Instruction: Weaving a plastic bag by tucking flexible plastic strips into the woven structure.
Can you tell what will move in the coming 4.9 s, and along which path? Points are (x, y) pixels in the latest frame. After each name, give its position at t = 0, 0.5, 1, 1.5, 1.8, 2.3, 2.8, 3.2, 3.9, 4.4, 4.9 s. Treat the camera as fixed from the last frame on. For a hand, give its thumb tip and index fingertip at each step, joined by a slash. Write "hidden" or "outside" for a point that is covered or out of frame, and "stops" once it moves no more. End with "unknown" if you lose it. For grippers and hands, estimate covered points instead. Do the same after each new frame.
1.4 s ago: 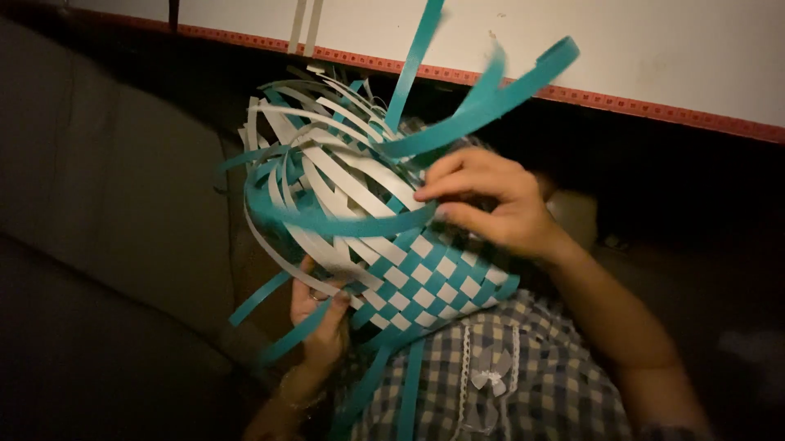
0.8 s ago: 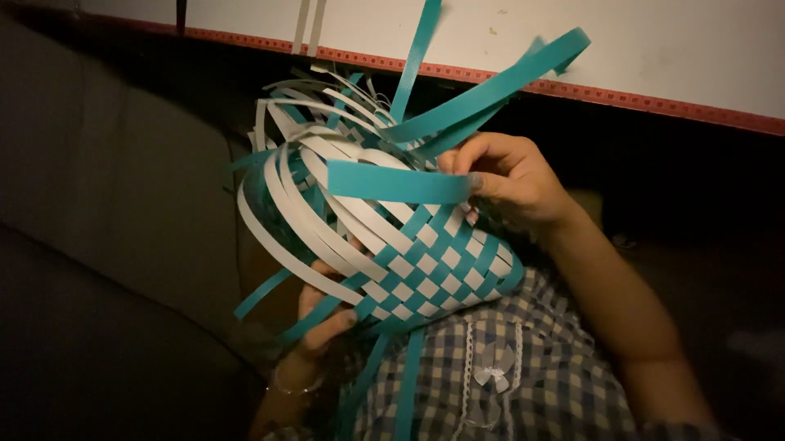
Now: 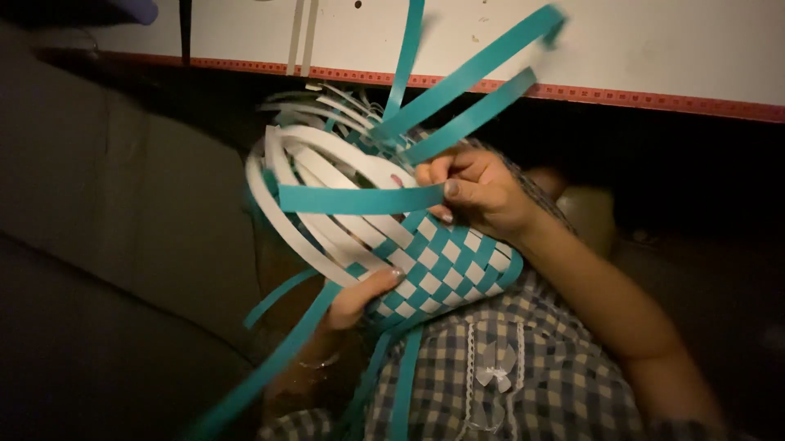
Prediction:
left hand: (383, 281)/(393, 271) (385, 273)/(376, 242) (379, 259)/(371, 247) (363, 248)/(360, 240) (355, 254)/(355, 246) (346, 264)/(349, 256) (345, 280)/(350, 272) (343, 285)/(349, 277) (343, 274)/(352, 264) (344, 270)/(354, 259) (344, 271)/(356, 259)
right hand: (440, 187)/(438, 190) (454, 147)/(440, 122) (444, 168)/(428, 164) (450, 169)/(435, 158) (450, 167)/(438, 161) (464, 147)/(450, 146) (455, 163)/(420, 167) (434, 158)/(412, 189) (457, 127)/(431, 170) (471, 124)/(446, 165) (476, 128)/(453, 168)

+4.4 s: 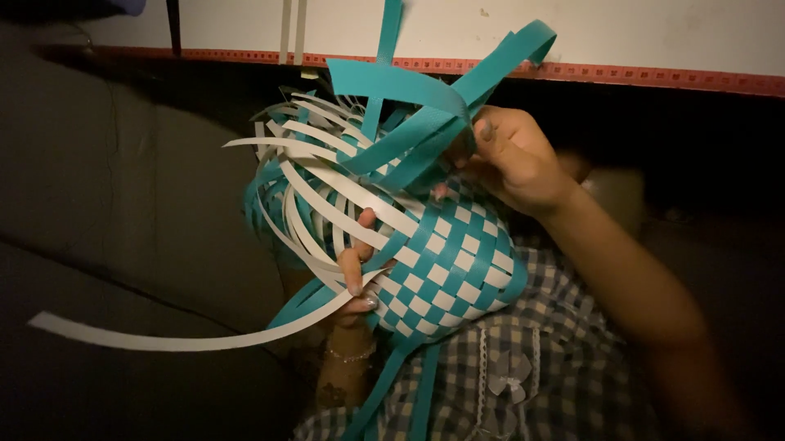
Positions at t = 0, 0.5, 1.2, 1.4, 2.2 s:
teal and white woven plastic bag: (399, 236) (398, 237) (396, 238) (396, 237) (377, 243)
left hand: (351, 262)/(361, 251) (352, 263)/(364, 250) (349, 268)/(362, 251) (349, 269)/(362, 252) (378, 284)/(391, 254)
right hand: (474, 114)/(448, 160) (480, 118)/(455, 163) (405, 218)/(396, 204) (384, 258)/(370, 248) (376, 246)/(358, 230)

